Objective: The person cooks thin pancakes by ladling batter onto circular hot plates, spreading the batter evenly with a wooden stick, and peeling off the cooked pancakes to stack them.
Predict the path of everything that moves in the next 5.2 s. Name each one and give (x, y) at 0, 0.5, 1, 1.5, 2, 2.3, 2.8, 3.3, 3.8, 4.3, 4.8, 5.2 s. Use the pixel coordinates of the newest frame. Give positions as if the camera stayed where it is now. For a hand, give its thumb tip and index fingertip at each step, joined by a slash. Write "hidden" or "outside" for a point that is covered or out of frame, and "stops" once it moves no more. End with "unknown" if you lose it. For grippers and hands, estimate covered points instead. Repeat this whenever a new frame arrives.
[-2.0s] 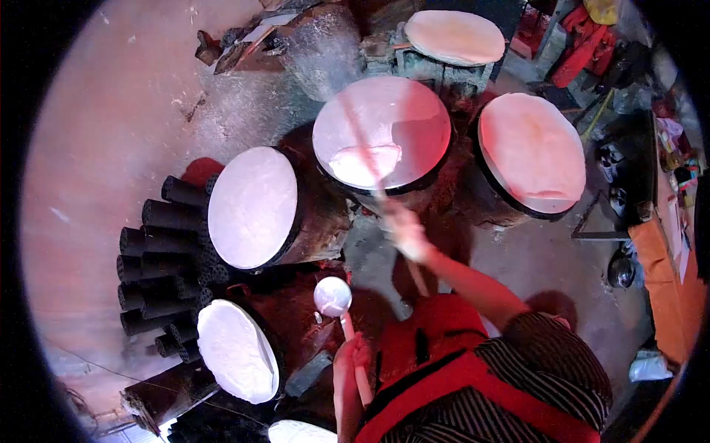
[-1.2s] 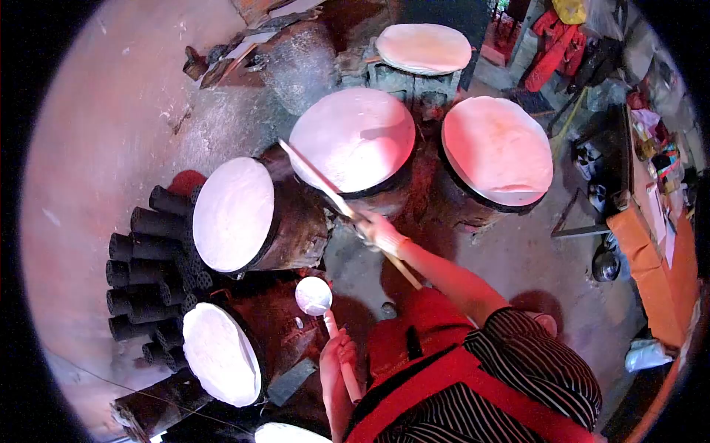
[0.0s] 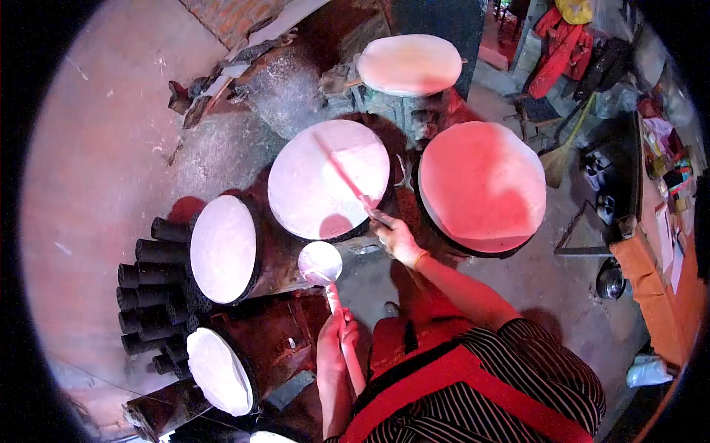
long flat wooden stick: (373, 212) (387, 193) (375, 238) (372, 261) (404, 245) (466, 238) outside (462, 81) (479, 79) (582, 169) (553, 184) (549, 204)
metal ladle with white handle: (332, 291) (329, 288) (333, 229) (300, 288) (335, 333) (395, 334) (395, 280) (310, 194) (350, 174) (550, 165) (512, 144) (468, 243)
thin round pancake: (483, 186) (483, 186) (483, 186) (483, 186) (483, 186) (485, 182) (467, 69) (410, 71) (410, 64) stops
left hand: (337, 314)/(345, 312) (334, 305)/(341, 306) (340, 229)/(340, 232) (300, 293)/(304, 296) (341, 345)/(343, 348) (390, 349)/(398, 342) (390, 295)/(401, 287) (301, 212)/(308, 209) (354, 188)/(360, 188) (549, 179)/(543, 168) (515, 158)/(510, 152) (477, 247)/(474, 255)
right hand: (371, 225)/(368, 211) (391, 207)/(390, 196) (387, 253)/(380, 242) (398, 293)/(395, 276) (444, 277)/(441, 255) (501, 232)/(499, 222) (466, 4)/(468, 2) (450, 83)/(451, 85) (476, 85)/(474, 93) (607, 209)/(599, 181) (556, 215)/(557, 193) (551, 221)/(550, 208)

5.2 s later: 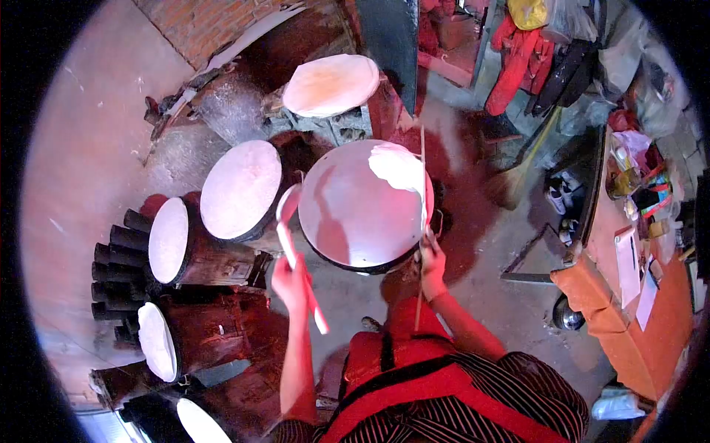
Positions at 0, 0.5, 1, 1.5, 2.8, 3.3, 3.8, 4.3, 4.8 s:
long flat wooden stick: (424, 221) (372, 216) (365, 214) (384, 207) (434, 262) (306, 257) (367, 286) (401, 263) (437, 229)
metal ladle with white handle: (291, 250) (302, 345) (310, 381) (360, 394) (320, 379) (285, 389) (302, 396) (327, 379) (357, 357)
left hand: (299, 255)/(300, 262) (308, 346)/(304, 352) (318, 377)/(320, 380) (369, 388)/(373, 386) (326, 379)/(329, 382) (294, 389)/(297, 392) (310, 394)/(313, 398) (337, 379)/(341, 378) (367, 359)/(373, 354)
right hand: (423, 239)/(426, 226) (378, 230)/(374, 222) (370, 225)/(366, 221) (396, 222)/(389, 214) (465, 274)/(453, 266) (306, 275)/(306, 259) (368, 302)/(368, 291) (416, 282)/(407, 272) (455, 239)/(443, 234)

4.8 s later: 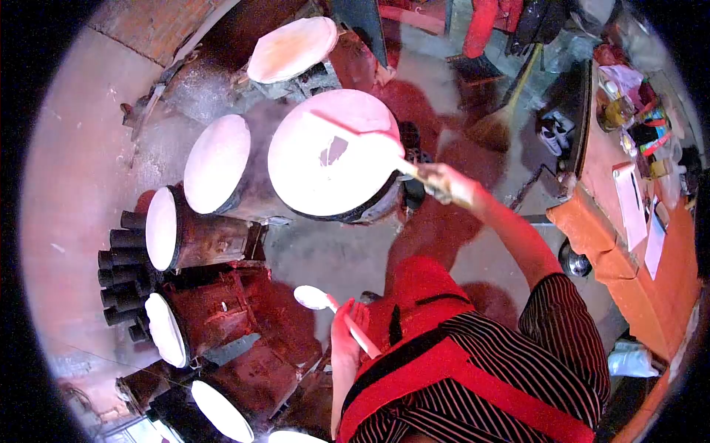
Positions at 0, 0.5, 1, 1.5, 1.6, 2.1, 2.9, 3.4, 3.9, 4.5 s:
long flat wooden stick: (402, 164) (403, 149) (377, 191) (376, 212) (376, 209) (383, 188) (295, 349) (284, 363) (271, 363) (249, 369)
metal ladle with white handle: (335, 309) (304, 304) (296, 290) (291, 256) (288, 235) (278, 244) (311, 330) (282, 348) (268, 351) (244, 356)
left hand: (345, 310)/(352, 304) (317, 300)/(322, 300) (308, 302)/(311, 299) (295, 264)/(301, 265) (294, 240)/(296, 242) (279, 245)/(288, 244) (313, 333)/(323, 333) (284, 352)/(288, 349) (269, 354)/(273, 349) (247, 357)/(248, 354)
right hand: (421, 172)/(411, 170) (402, 165)/(403, 149) (378, 216)/(378, 200) (397, 234)/(389, 218) (404, 242)/(400, 225) (396, 210)/(389, 199) (322, 339)/(313, 331) (336, 227)/(343, 224) (356, 209)/(358, 210) (239, 333)/(249, 338)

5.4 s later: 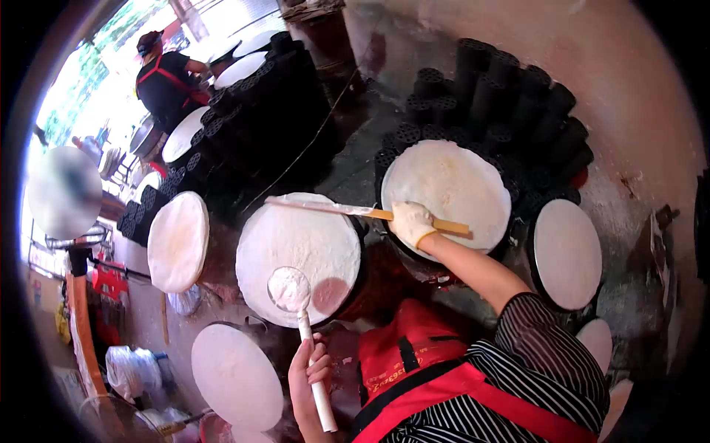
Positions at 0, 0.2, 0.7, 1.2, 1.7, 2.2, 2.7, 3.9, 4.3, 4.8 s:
long flat wooden stick: (372, 213) (357, 179) (166, 156) (184, 199) (214, 206) (416, 199) (511, 213) (449, 198) (461, 201) (478, 189)
metal ladle with white handle: (305, 332) (294, 341) (236, 379) (202, 395) (201, 377) (348, 228) (469, 175) (392, 270) (382, 292) (411, 293)
thin round pancake: (446, 194) (429, 177) (207, 227) (158, 240) (181, 231) stops
left hand: (304, 341)/(315, 337) (293, 350)/(303, 343) (240, 382)/(244, 377) (206, 399)/(207, 394) (207, 381)/(210, 376) (358, 244)/(348, 242) (476, 182)/(468, 178) (395, 275)/(412, 281) (380, 297)/(397, 301) (406, 296)/(412, 292)
right hand: (389, 221)/(399, 209) (407, 195)/(411, 193) (174, 178)/(181, 178) (175, 207)/(179, 212) (210, 219)/(217, 221) (477, 218)/(461, 201) (519, 243)/(518, 228) (448, 201)/(447, 197) (461, 216)/(459, 208) (485, 200)/(481, 203)

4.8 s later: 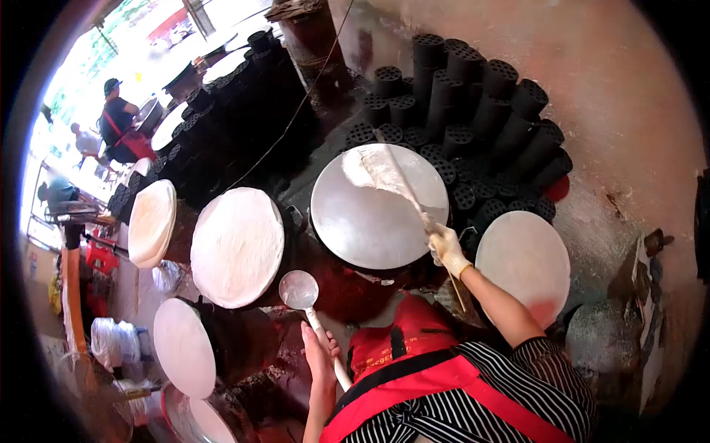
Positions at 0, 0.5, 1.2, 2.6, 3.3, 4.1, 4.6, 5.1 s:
long flat wooden stick: (422, 215) (425, 205) (426, 199) (312, 260) (374, 296) (447, 244) (413, 255) (391, 268)
metal ladle with white handle: (314, 323) (349, 350) (354, 356) (260, 406) (295, 390) (350, 363) (328, 358) (319, 355)
left hand: (305, 326)/(318, 321) (350, 349)/(355, 349) (358, 360)/(363, 357) (266, 413)/(270, 411) (299, 398)/(304, 396) (356, 374)/(360, 371) (334, 371)/(337, 366) (325, 368)/(328, 363)
right hand: (427, 229)/(424, 231) (432, 209)/(426, 209) (440, 199)/(434, 203) (308, 266)/(305, 267) (378, 316)/(377, 303) (456, 259)/(448, 256) (405, 266)/(411, 251) (394, 283)/(395, 268)

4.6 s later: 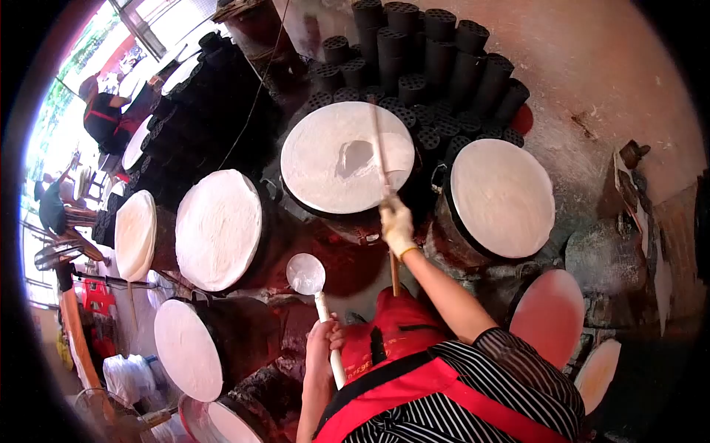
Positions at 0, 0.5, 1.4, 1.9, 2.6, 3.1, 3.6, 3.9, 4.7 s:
long flat wooden stick: (387, 193) (367, 206) (404, 222) (420, 188) (335, 326) (212, 283) (168, 283) (110, 248) (163, 202)
metal ladle with white handle: (323, 309) (312, 306) (312, 245) (326, 221) (308, 368) (242, 399) (197, 397) (196, 414) (189, 431)
thin round pancake: (219, 229) (219, 229) (219, 229) (219, 229) (219, 229) (219, 229) (219, 232) (185, 219) (151, 230)
left hand: (331, 322)/(334, 316) (321, 319)/(323, 313) (326, 254)/(324, 258) (339, 222)/(335, 231) (315, 373)/(316, 375) (251, 407)/(250, 400) (205, 409)/(203, 398) (201, 421)/(200, 412) (195, 435)/(195, 430)
right hand: (382, 205)/(385, 190) (373, 219)/(372, 205) (427, 248)/(423, 229) (430, 205)/(424, 195) (371, 349)/(364, 321) (237, 286)/(241, 281) (183, 271)/(186, 268) (126, 251)/(132, 247) (157, 215)/(167, 215)

